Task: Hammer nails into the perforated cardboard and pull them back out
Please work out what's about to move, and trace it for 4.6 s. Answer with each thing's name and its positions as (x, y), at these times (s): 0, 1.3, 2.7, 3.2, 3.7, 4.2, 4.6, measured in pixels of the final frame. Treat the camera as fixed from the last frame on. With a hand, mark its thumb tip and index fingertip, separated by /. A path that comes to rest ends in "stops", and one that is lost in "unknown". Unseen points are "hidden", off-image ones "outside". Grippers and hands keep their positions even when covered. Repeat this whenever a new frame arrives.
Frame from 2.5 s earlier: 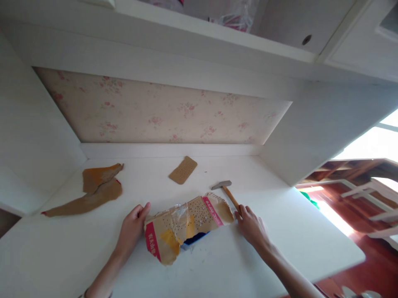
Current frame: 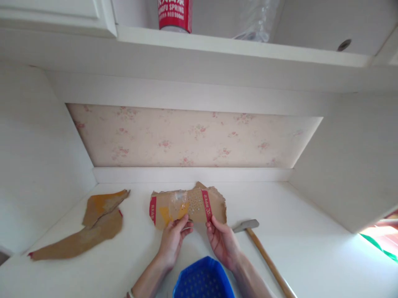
perforated cardboard with red stripes: (188, 206) (189, 214) (185, 216) (188, 218) (187, 218) (187, 218) (181, 216)
left hand: (190, 217)/(188, 219) (194, 220)/(197, 235) (191, 219)/(184, 245) (193, 222)/(185, 247) (193, 222)/(184, 247) (192, 221)/(184, 244) (189, 219)/(185, 242)
right hand: (210, 217)/(211, 217) (204, 223)/(200, 225) (201, 232)/(197, 228) (201, 238)/(199, 231) (201, 237)/(201, 225) (202, 237)/(200, 219) (200, 233)/(202, 226)

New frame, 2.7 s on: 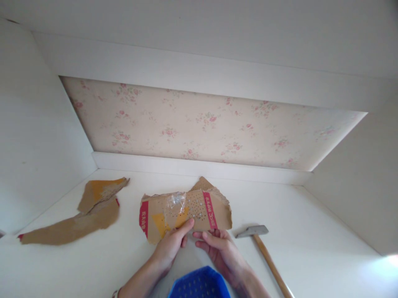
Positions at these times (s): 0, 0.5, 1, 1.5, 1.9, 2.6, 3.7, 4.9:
perforated cardboard with red stripes: (185, 213) (188, 215) (187, 215) (188, 215) (180, 212) (180, 218) (170, 208) (193, 216)
small metal nail: hidden hidden hidden hidden hidden (205, 218) (204, 227) hidden
left hand: (192, 218)/(181, 245) (193, 221)/(182, 247) (193, 221)/(182, 247) (193, 220)/(182, 245) (189, 217)/(182, 243) (195, 221)/(195, 250) (183, 213)/(183, 236) (201, 227)/(189, 254)
right hand: (202, 235)/(198, 228) (202, 242)/(199, 232) (202, 241)/(203, 226) (203, 241)/(202, 218) (201, 235)/(203, 227) (209, 226)/(203, 216) (198, 236)/(195, 244) (201, 242)/(198, 259)

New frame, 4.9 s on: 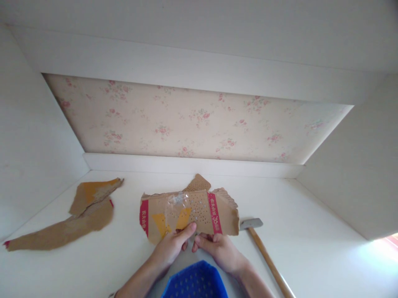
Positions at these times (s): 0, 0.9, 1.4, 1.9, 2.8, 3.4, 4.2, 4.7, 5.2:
left hand: (196, 224)/(186, 251) (187, 217)/(184, 252) (191, 220)/(184, 250) (192, 220)/(187, 243) (190, 217)/(185, 242) (188, 217)/(183, 241) (188, 216)/(183, 241) (191, 220)/(186, 244) (192, 219)/(184, 244)
right hand: (197, 238)/(194, 255) (194, 232)/(193, 249) (193, 237)/(189, 252) (196, 237)/(192, 252) (199, 227)/(195, 225) (199, 228)/(194, 229) (198, 230)/(194, 228) (197, 231)/(195, 224) (201, 228)/(197, 226)

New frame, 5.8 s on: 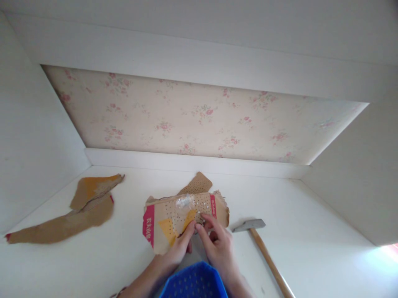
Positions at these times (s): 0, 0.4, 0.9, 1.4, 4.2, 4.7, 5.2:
perforated cardboard with red stripes: (185, 216) (185, 217) (167, 209) (169, 209) (193, 225) (192, 223) (185, 216)
left hand: (193, 220)/(187, 250) (193, 221)/(191, 249) (179, 209)/(183, 223) (180, 209)/(179, 231) (196, 227)/(195, 243) (194, 225)/(193, 240) (191, 218)/(188, 239)
right hand: (198, 226)/(199, 218) (202, 228)/(199, 228) (208, 228)/(202, 225) (200, 231)/(196, 237) (222, 221)/(227, 214) unknown

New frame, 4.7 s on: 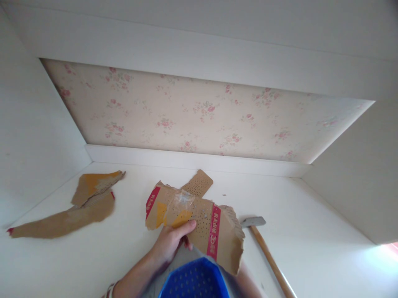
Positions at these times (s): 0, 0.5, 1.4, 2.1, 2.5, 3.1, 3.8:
perforated cardboard with red stripes: (193, 219) (186, 213) (182, 219) (168, 214) (149, 209) (157, 209) (157, 208)
small metal nail: hidden hidden (205, 215) (211, 215) (211, 216) (202, 223) (201, 226)
left hand: (195, 221)/(194, 236) (193, 215)/(189, 235) (197, 223)/(192, 256) (186, 212)/(186, 245) (170, 201)/(172, 231) (175, 204)/(174, 233) (175, 203)/(174, 233)

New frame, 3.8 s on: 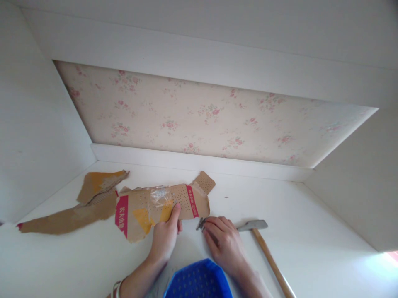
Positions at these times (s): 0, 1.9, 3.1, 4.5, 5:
perforated cardboard with red stripes: (162, 208) (188, 208) (170, 202) (198, 223) (200, 226)
left hand: (179, 203)/(178, 233) (190, 211)/(191, 221) (180, 204)/(178, 212) (198, 218)/(199, 219) (199, 219)/(200, 212)

